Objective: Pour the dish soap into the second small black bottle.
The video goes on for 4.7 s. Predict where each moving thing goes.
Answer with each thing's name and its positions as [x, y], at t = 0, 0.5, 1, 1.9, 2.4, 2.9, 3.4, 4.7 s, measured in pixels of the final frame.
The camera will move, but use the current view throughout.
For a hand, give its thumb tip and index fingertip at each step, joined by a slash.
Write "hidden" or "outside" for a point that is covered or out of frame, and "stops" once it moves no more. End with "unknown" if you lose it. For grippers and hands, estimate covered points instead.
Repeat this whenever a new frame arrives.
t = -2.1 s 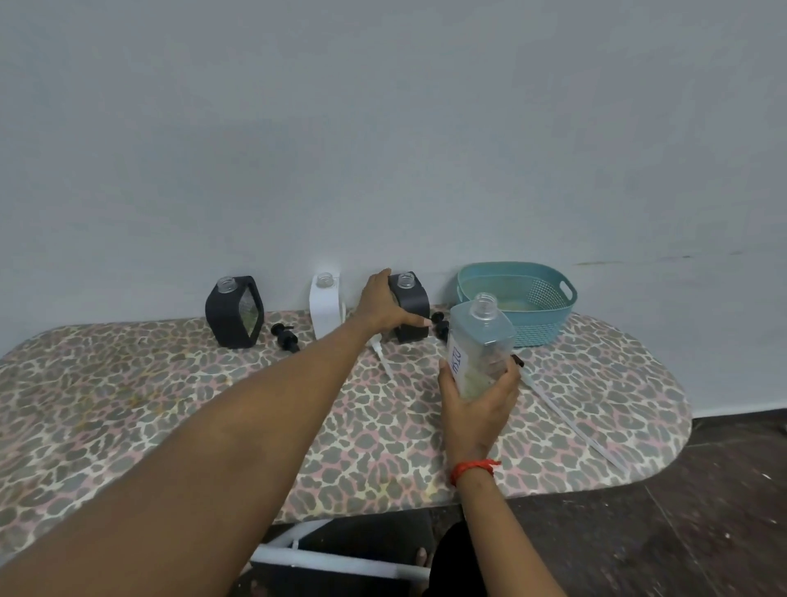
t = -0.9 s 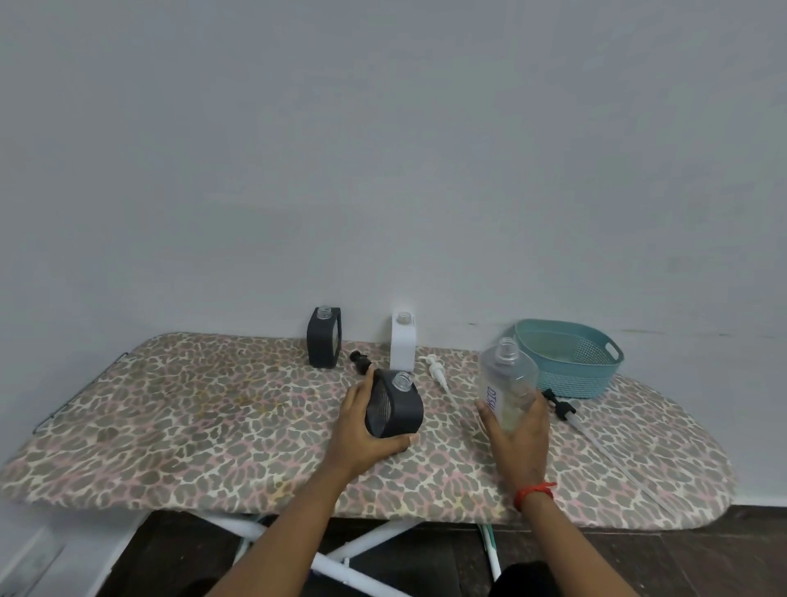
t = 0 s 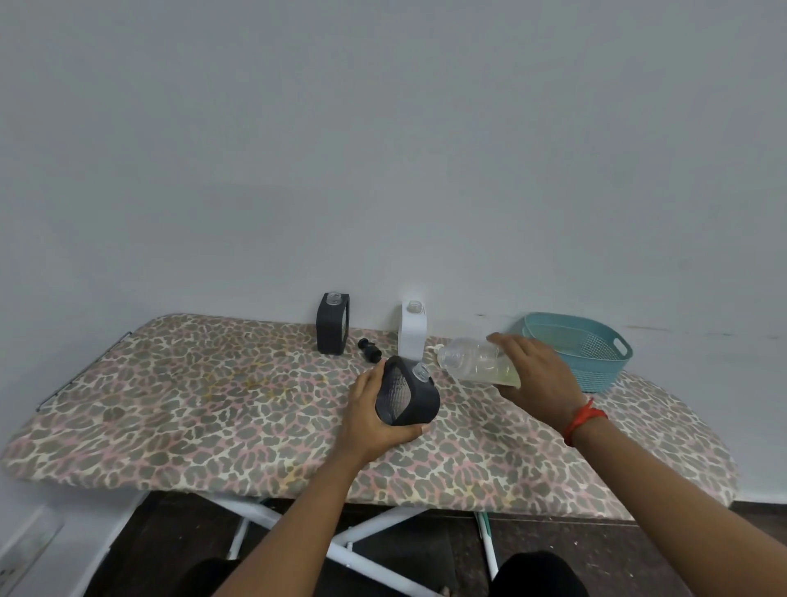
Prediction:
large clear dish soap bottle: [489, 364] [481, 367] [486, 361] [491, 349] [489, 343] [483, 334] [467, 323] [441, 301]
left hand: [425, 427]/[385, 361] [426, 428]/[386, 361] [427, 430]/[388, 361] [426, 429]/[387, 361] [425, 428]/[386, 363] [424, 426]/[382, 364] [421, 426]/[372, 369] [419, 425]/[368, 370]
right hand: [497, 393]/[492, 342] [497, 400]/[484, 348] [497, 389]/[482, 342] [506, 370]/[480, 332] [516, 351]/[477, 326] [507, 334]/[469, 318] [487, 314]/[449, 309] [444, 290]/[416, 297]

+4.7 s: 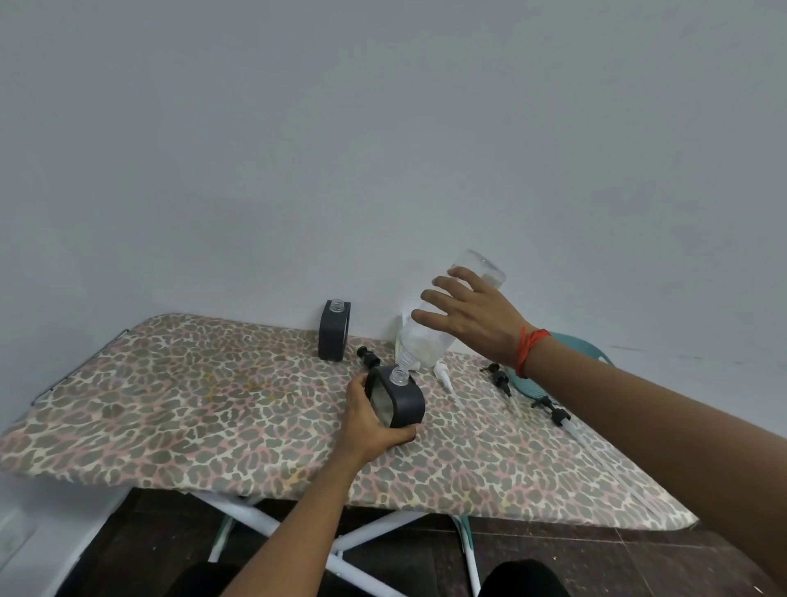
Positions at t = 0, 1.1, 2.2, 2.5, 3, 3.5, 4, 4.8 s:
large clear dish soap bottle: [448, 313] [443, 315] [549, 392] [574, 407] stops
small black bottle: [396, 398] [395, 398] [396, 398] [402, 400] [400, 403] [437, 388] [475, 358] [469, 340]
left hand: [419, 431]/[370, 377] [419, 430]/[370, 376] [424, 430]/[378, 373] [430, 432]/[391, 375] [432, 428]/[388, 390] [463, 419]/[446, 408] [494, 377]/[477, 364] [489, 382]/[464, 351]
right hand: [451, 302]/[424, 307] [442, 309]/[419, 313] [529, 406]/[562, 385] [549, 419]/[585, 400] [552, 423]/[588, 409] [554, 421]/[586, 410] [555, 423]/[586, 411] [553, 425]/[594, 410]

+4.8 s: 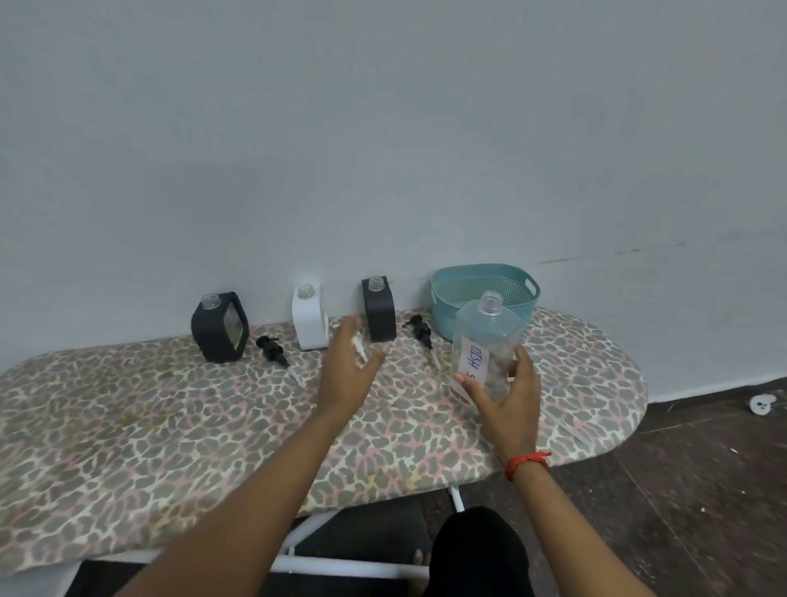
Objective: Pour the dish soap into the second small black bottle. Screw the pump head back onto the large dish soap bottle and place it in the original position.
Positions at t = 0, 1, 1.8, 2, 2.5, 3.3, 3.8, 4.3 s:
large clear dish soap bottle: [484, 347] [364, 379] [352, 361] [359, 364] [361, 365] [352, 370] stops
black pump head with long tube: hidden [470, 361] [396, 284] [414, 182] [425, 149] [338, 303] [326, 308] [322, 311]
left hand: [387, 346]/[358, 317] [380, 436]/[352, 381] [363, 418]/[332, 386] [360, 417]/[322, 379] [365, 419]/[328, 383] [365, 420]/[337, 384] stops
right hand: [460, 377]/[507, 347] [461, 367]/[482, 347] [399, 288]/[406, 281] [420, 179]/[414, 190] [434, 148]/[424, 160] [339, 310]/[372, 305] [366, 309]/[373, 282] [313, 321]/[348, 285]

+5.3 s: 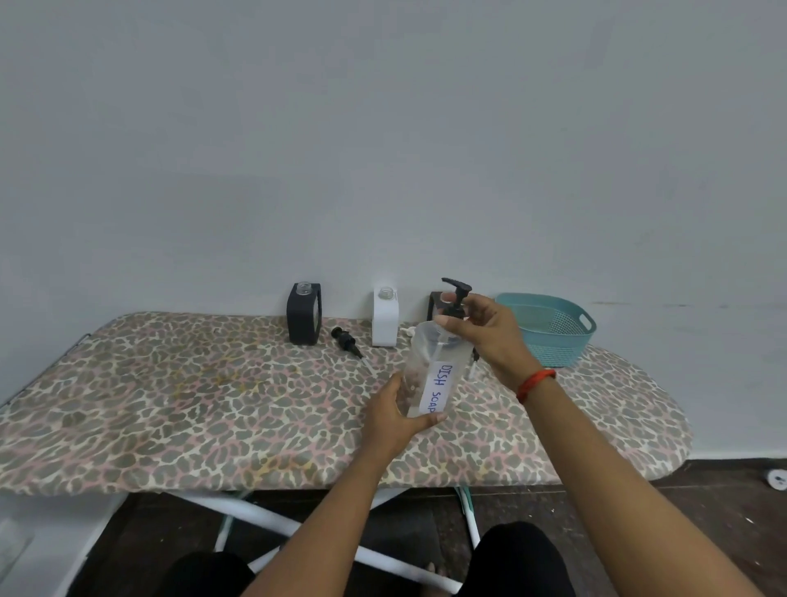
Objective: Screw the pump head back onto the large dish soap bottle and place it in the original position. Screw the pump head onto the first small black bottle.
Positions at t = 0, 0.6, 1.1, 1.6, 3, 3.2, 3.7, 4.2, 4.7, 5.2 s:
large clear dish soap bottle: [437, 369] [437, 372] [434, 374] [422, 371] [220, 317] stops
black pump head with long tube: [454, 309] [457, 312] [454, 317] [431, 314] [205, 262] [206, 264] stops
small black bottle: [304, 314] [304, 314] [304, 314] [304, 314] [304, 314] [304, 314] [304, 314] [306, 311] [315, 341] [316, 370]
left hand: [447, 416]/[420, 383] [446, 419]/[421, 385] [445, 420]/[421, 390] [447, 412]/[408, 376] [251, 349]/[212, 333] [251, 350]/[212, 337] [306, 340]/[279, 327] [320, 318]/[296, 314] [312, 350]/[294, 326] [296, 383]/[289, 357]
right hand: [440, 321]/[445, 303] [436, 323]/[459, 296] [444, 338]/[443, 308] [416, 325]/[442, 289] [441, 380]/[442, 380] [442, 381]/[443, 379] [440, 379]/[445, 376] [442, 377]/[446, 373] [443, 377]/[447, 374] [438, 367]/[439, 369]

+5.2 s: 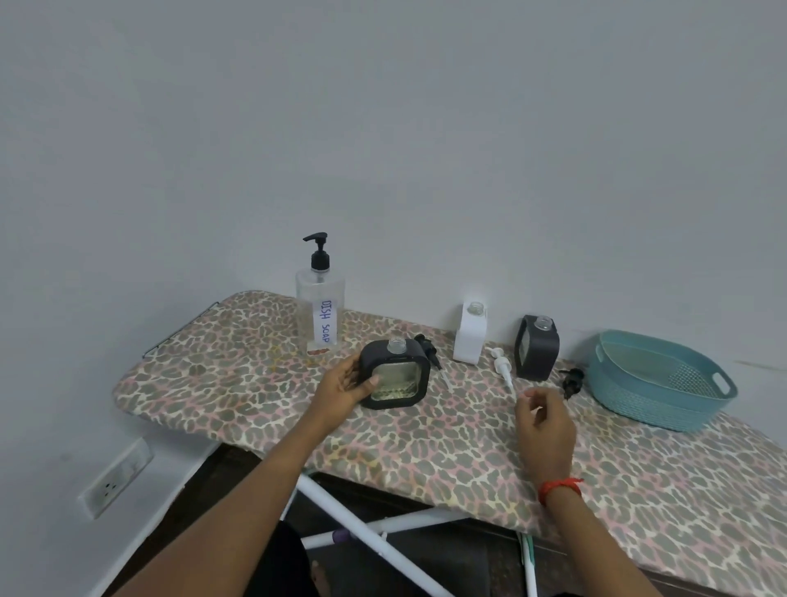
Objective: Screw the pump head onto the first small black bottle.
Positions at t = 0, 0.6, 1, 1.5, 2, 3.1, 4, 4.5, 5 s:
small black pump head: [428, 350] [419, 339] [427, 305] [411, 296] [401, 315] [395, 335] stops
right hand: [522, 398]/[523, 400] [427, 341]/[429, 350] [420, 306]/[428, 297] [406, 308]/[407, 293] [399, 327]/[398, 312] [394, 344]/[408, 309] [382, 350]/[404, 319] [377, 341]/[418, 322] [401, 326]/[400, 313]

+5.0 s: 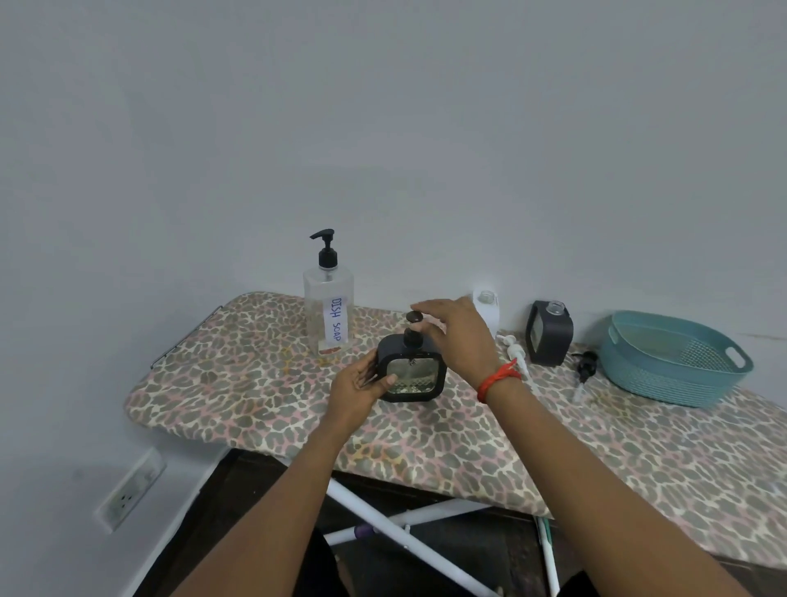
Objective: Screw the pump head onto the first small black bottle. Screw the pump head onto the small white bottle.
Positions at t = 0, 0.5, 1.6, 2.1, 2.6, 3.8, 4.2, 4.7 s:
small black bottle: [411, 368] [411, 368] [422, 337] [419, 309] stops
small black pump head: [413, 332] [414, 332] [428, 305] [424, 279] stops
small white bottle: [487, 314] [487, 314] [487, 314] [487, 314] [487, 314] [438, 370] [431, 374] [429, 379]
left hand: [392, 383]/[380, 352] [390, 380]/[377, 350] [439, 371]/[414, 344] [432, 340]/[412, 320] [429, 393]/[415, 366] [456, 412]/[399, 345] [452, 408]/[393, 346] [445, 399]/[394, 349]
right hand: [417, 321]/[414, 307] [463, 332]/[466, 341] [499, 373]/[493, 389] [497, 374]/[491, 387] [494, 375]/[491, 390] [447, 386]/[454, 363] [496, 355]/[505, 350] [501, 355]/[505, 351]

